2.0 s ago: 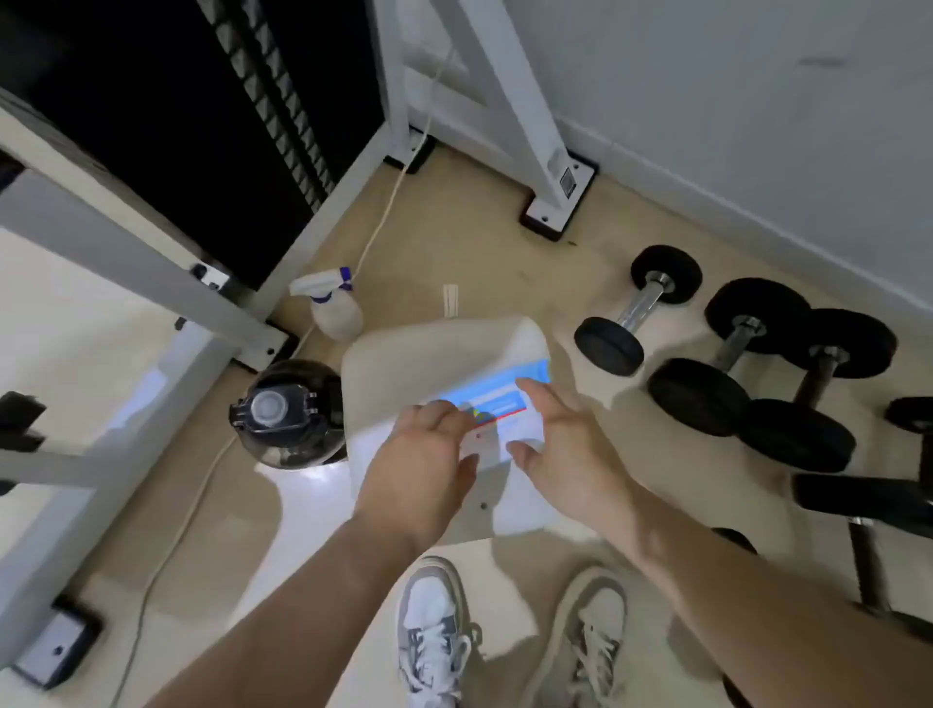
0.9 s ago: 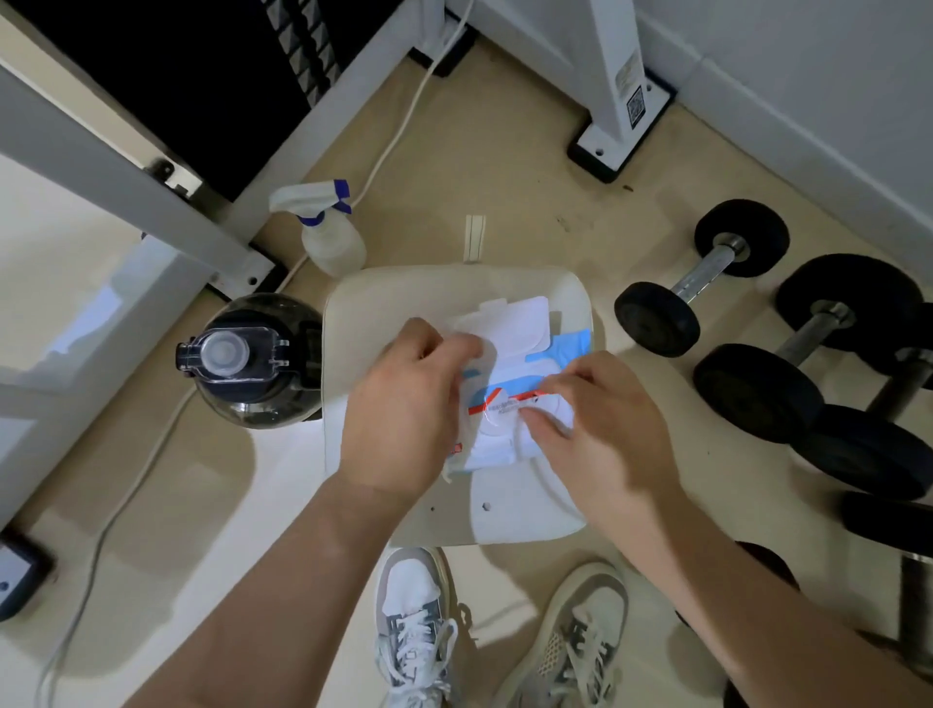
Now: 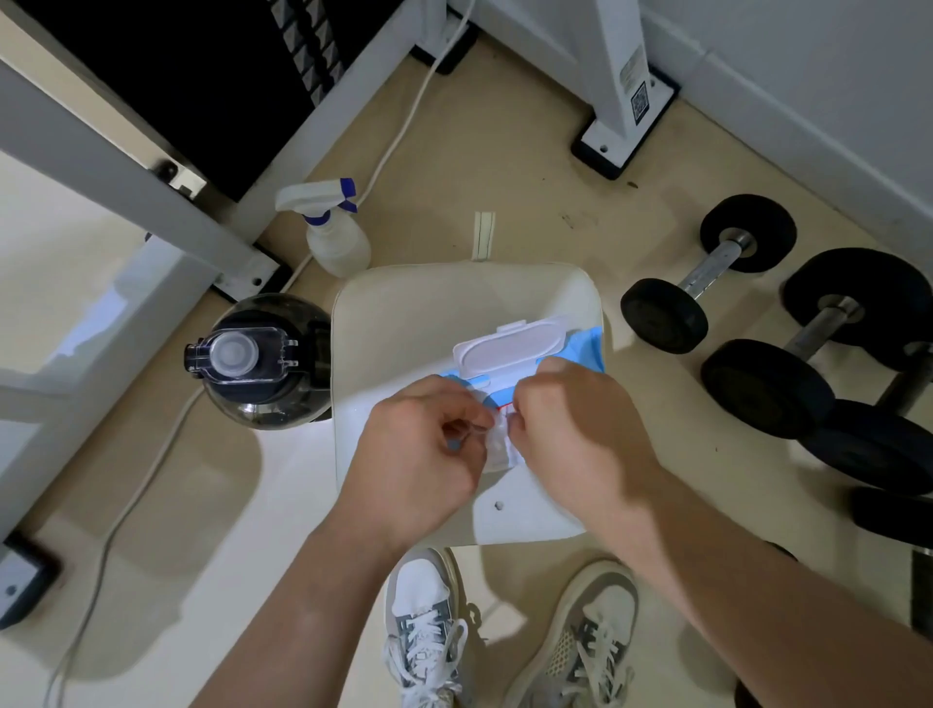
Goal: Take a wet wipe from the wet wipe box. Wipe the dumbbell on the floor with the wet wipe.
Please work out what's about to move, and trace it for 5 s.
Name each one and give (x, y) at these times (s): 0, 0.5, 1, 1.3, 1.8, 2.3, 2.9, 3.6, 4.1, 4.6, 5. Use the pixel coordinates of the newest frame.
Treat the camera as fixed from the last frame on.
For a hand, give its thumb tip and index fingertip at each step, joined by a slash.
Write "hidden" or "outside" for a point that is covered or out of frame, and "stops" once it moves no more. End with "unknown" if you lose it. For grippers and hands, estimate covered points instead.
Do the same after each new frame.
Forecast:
blue and white wet wipe pack: (503, 404) (503, 404) (513, 402) (516, 398) (517, 396) (518, 393) (508, 396) (503, 375) (503, 375) (503, 375) hidden
white wet wipe: hidden (495, 427) (533, 394) (558, 398) (605, 390) (676, 390) outside hidden hidden hidden outside
left hand: (474, 431)/(498, 425) (474, 425)/(492, 423) (475, 436)/(491, 420) (498, 413)/(505, 402) (483, 415)/(502, 408) (514, 437)/(536, 415) (479, 543)/(520, 436) unknown
right hand: (518, 405)/(539, 423) (505, 409)/(512, 428) (562, 376)/(558, 389) (590, 350)/(583, 363) (674, 342)/(653, 363) (691, 364)/(690, 367) outside unknown

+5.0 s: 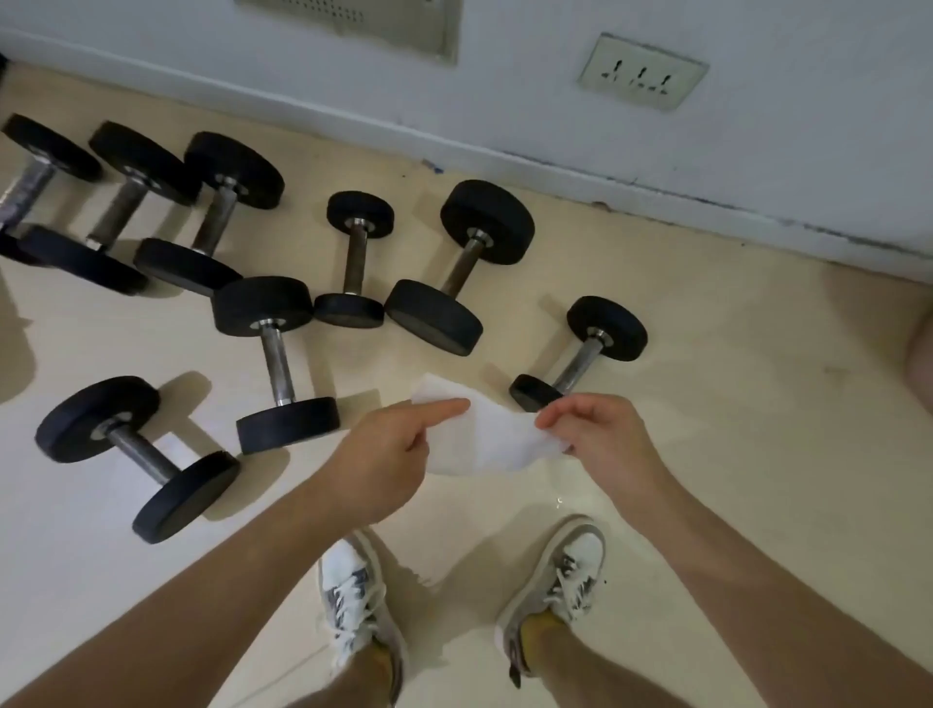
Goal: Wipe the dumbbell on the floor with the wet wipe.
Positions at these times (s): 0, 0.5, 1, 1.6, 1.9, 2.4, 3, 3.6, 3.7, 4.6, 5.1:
white wet wipe: (485, 432) (586, 380) (570, 372) (589, 397) (588, 402) (581, 372) (599, 352) (580, 384) (590, 377) (613, 407) (661, 400)
black dumbbell with shiny chrome handle: (579, 363) (579, 363) (579, 363) (602, 386) (604, 385) (579, 370) (580, 373) (591, 379) (594, 381) (631, 409) (660, 430)
left hand: (426, 422)/(467, 395) (570, 369)/(576, 347) (571, 381)/(567, 358) (602, 437)/(607, 422) (603, 439)/(611, 423) (554, 388)/(560, 391) (589, 399)/(576, 399) (596, 438)/(589, 404) (597, 443)/(594, 412) (620, 459)/(621, 429) (649, 490)/(668, 474)
right hand: (559, 426)/(536, 426) (610, 386)/(604, 387) (576, 366)/(578, 372) (590, 386)/(595, 394) (597, 401)/(592, 395) (589, 372)/(587, 362) (593, 362)/(601, 354) (596, 394)/(590, 388) (609, 381)/(603, 378) (632, 406)/(626, 405) (682, 411)/(673, 409)

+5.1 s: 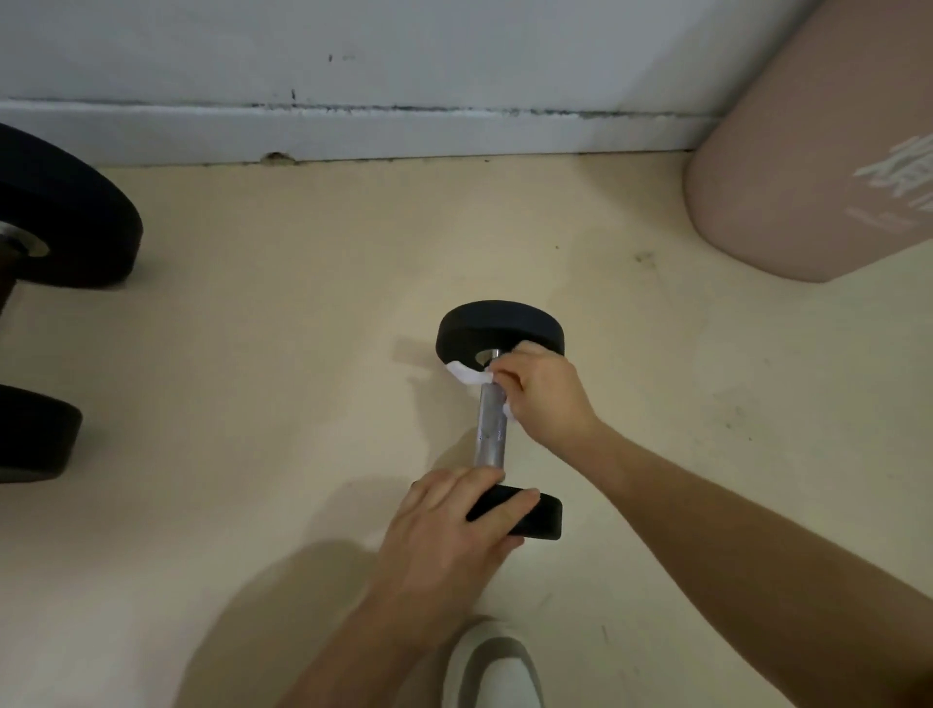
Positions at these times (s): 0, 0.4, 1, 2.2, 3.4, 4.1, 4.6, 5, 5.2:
white wet wipe: (472, 375) (499, 376) (540, 444) (368, 354) (434, 395) (459, 374) (484, 425) (497, 376) (515, 410)
black dumbbell with shiny chrome handle: (493, 420) (522, 425) (528, 428) (354, 394) (438, 417) (438, 417) (490, 423) (510, 418) (510, 418)
left hand: (514, 532)/(527, 487) (541, 526)/(545, 480) (512, 540)/(533, 487) (283, 430)/(300, 416) (434, 381)/(429, 387) (470, 371)/(473, 387) (511, 439)/(492, 451) (504, 425)/(500, 411) (536, 416)/(529, 418)
right hand: (505, 374)/(495, 379) (527, 384)/(519, 390) (535, 443)/(539, 445) (381, 361)/(371, 347) (448, 381)/(444, 364) (487, 352)/(506, 334) (524, 343)/(536, 304) (503, 400)/(512, 363) (527, 401)/(512, 392)

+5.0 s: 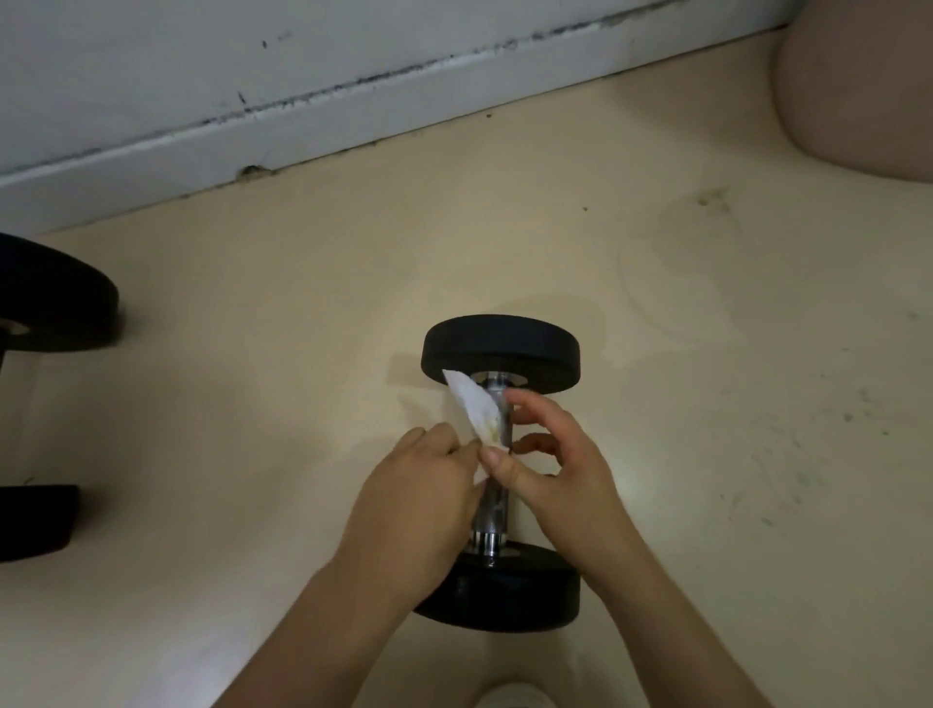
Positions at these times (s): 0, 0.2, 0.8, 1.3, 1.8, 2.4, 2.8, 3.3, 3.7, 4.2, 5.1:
white wet wipe: (478, 412) (490, 465) (517, 459) (575, 438) (538, 496) (499, 520) (465, 404) (348, 478) outside outside (88, 440)
black dumbbell with shiny chrome handle: (494, 467) (494, 467) (509, 483) (600, 497) (564, 496) (492, 489) (444, 489) (358, 444) stops
large black dumbbell with rusty handle: (17, 336) (17, 336) (17, 336) (17, 336) (17, 336) (17, 336) (17, 336) (17, 336) outside outside outside
left hand: (490, 474)/(490, 451) (520, 470)/(513, 472) (509, 613)/(518, 547) (633, 653)/(660, 579) (524, 634)/(550, 576) (422, 594)/(419, 568) (373, 574)/(375, 549) (196, 540)/(249, 476) outside outside (22, 561)/(29, 469)
right hand: (481, 448)/(494, 396) (504, 455)/(485, 443) (526, 467)/(514, 458) (582, 435)/(565, 431) (544, 507)/(533, 497) (485, 530)/(480, 521) (473, 394)/(461, 385) (339, 481)/(337, 487) outside outside (91, 436)/(74, 437)

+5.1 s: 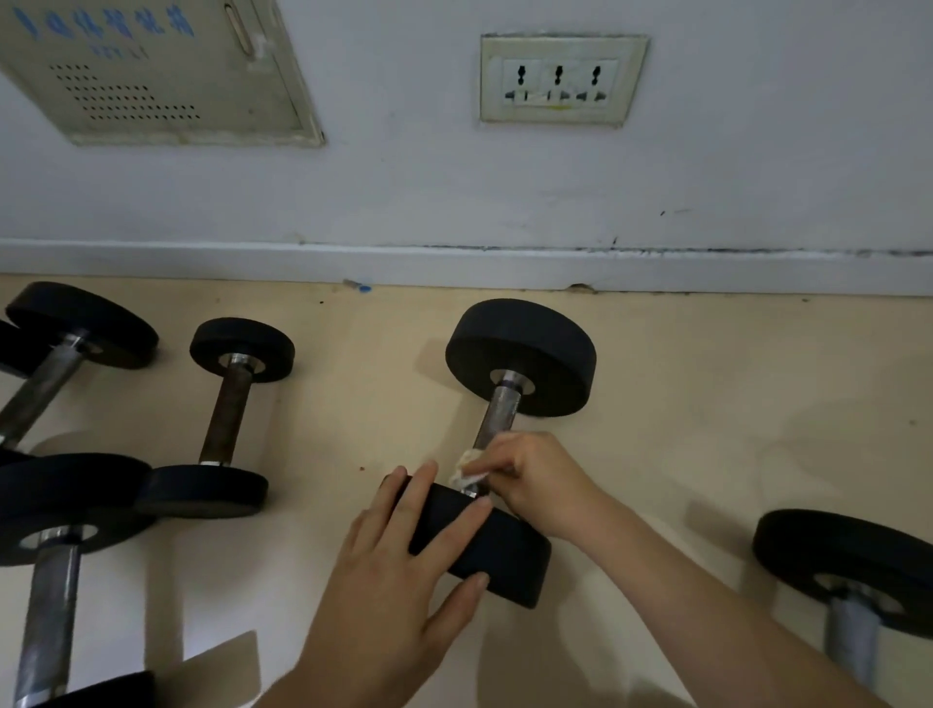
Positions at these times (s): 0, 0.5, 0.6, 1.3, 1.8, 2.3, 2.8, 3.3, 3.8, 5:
white wet wipe: (469, 472) (528, 441) (551, 412) (526, 407) (488, 488) (522, 439) (547, 437) (542, 435) (571, 421) (618, 516)
large black dumbbell with rusty handle: (493, 435) (534, 458) (538, 459) (515, 454) (505, 443) (531, 458) (555, 466) (543, 464) (572, 472) (652, 501)
left hand: (488, 573)/(491, 495) (545, 626)/(560, 543) (548, 625)/(567, 546) (493, 586)/(514, 526) (461, 548)/(479, 503) (549, 603)/(556, 541) (569, 622)/(543, 510) (549, 609)/(525, 500) (606, 645)/(581, 527) (687, 681)/(677, 564)
right hand: (476, 471)/(458, 464) (537, 441)/(519, 428) (561, 410)/(550, 400) (534, 407)/(525, 416) (481, 486)/(479, 482) (525, 436)/(528, 443) (549, 442)/(545, 440) (536, 436)/(539, 430) (587, 420)/(578, 419) (633, 503)/(627, 504)

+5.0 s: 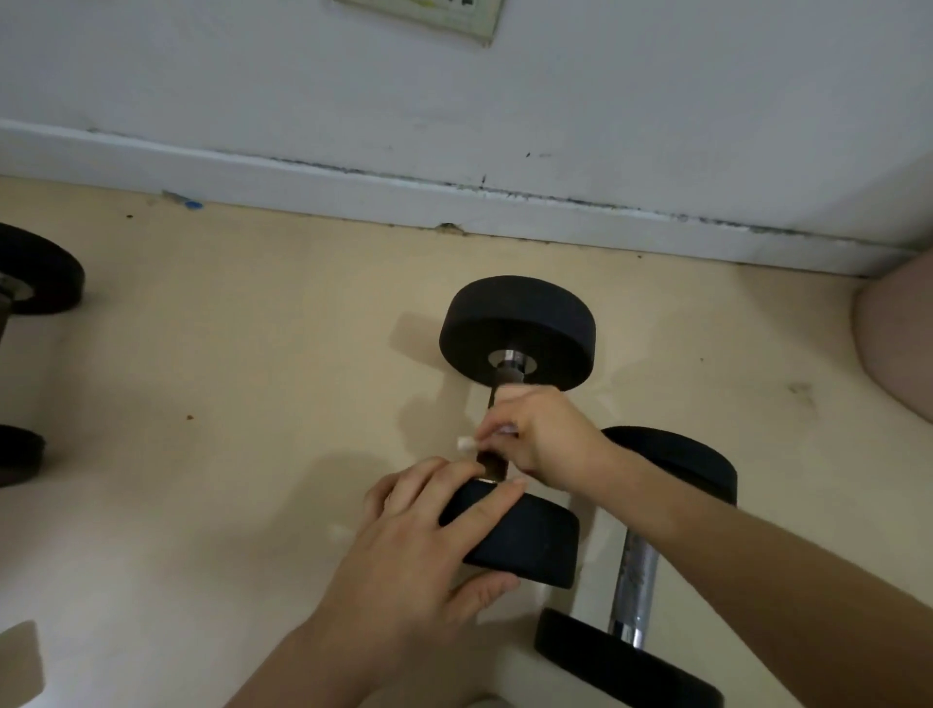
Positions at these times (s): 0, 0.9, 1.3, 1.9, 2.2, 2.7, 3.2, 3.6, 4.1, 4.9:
white wet wipe: (471, 444) (488, 443) (472, 370) (372, 410) (345, 410) (337, 430) (391, 387) (431, 398) (448, 360) outside
large black dumbbell with rusty handle: (500, 426) (517, 430) (460, 412) (391, 371) (360, 360) (347, 365) (381, 387) (437, 408) (486, 442) (442, 462)
left hand: (517, 577)/(516, 477) (480, 572)/(494, 477) (360, 543)/(385, 451) (333, 484)/(326, 423) (345, 461)/(341, 426) (324, 452)/(315, 424) (402, 520)/(385, 428) (452, 545)/(401, 435) (493, 583)/(485, 479) outside
right hand: (485, 430)/(480, 432) (513, 452)/(493, 435) (481, 388)/(478, 378) (391, 408)/(385, 399) (359, 422)/(352, 417) (348, 427)/(347, 422) (397, 378)/(386, 373) (430, 393)/(422, 388) (442, 373)/(419, 353) outside

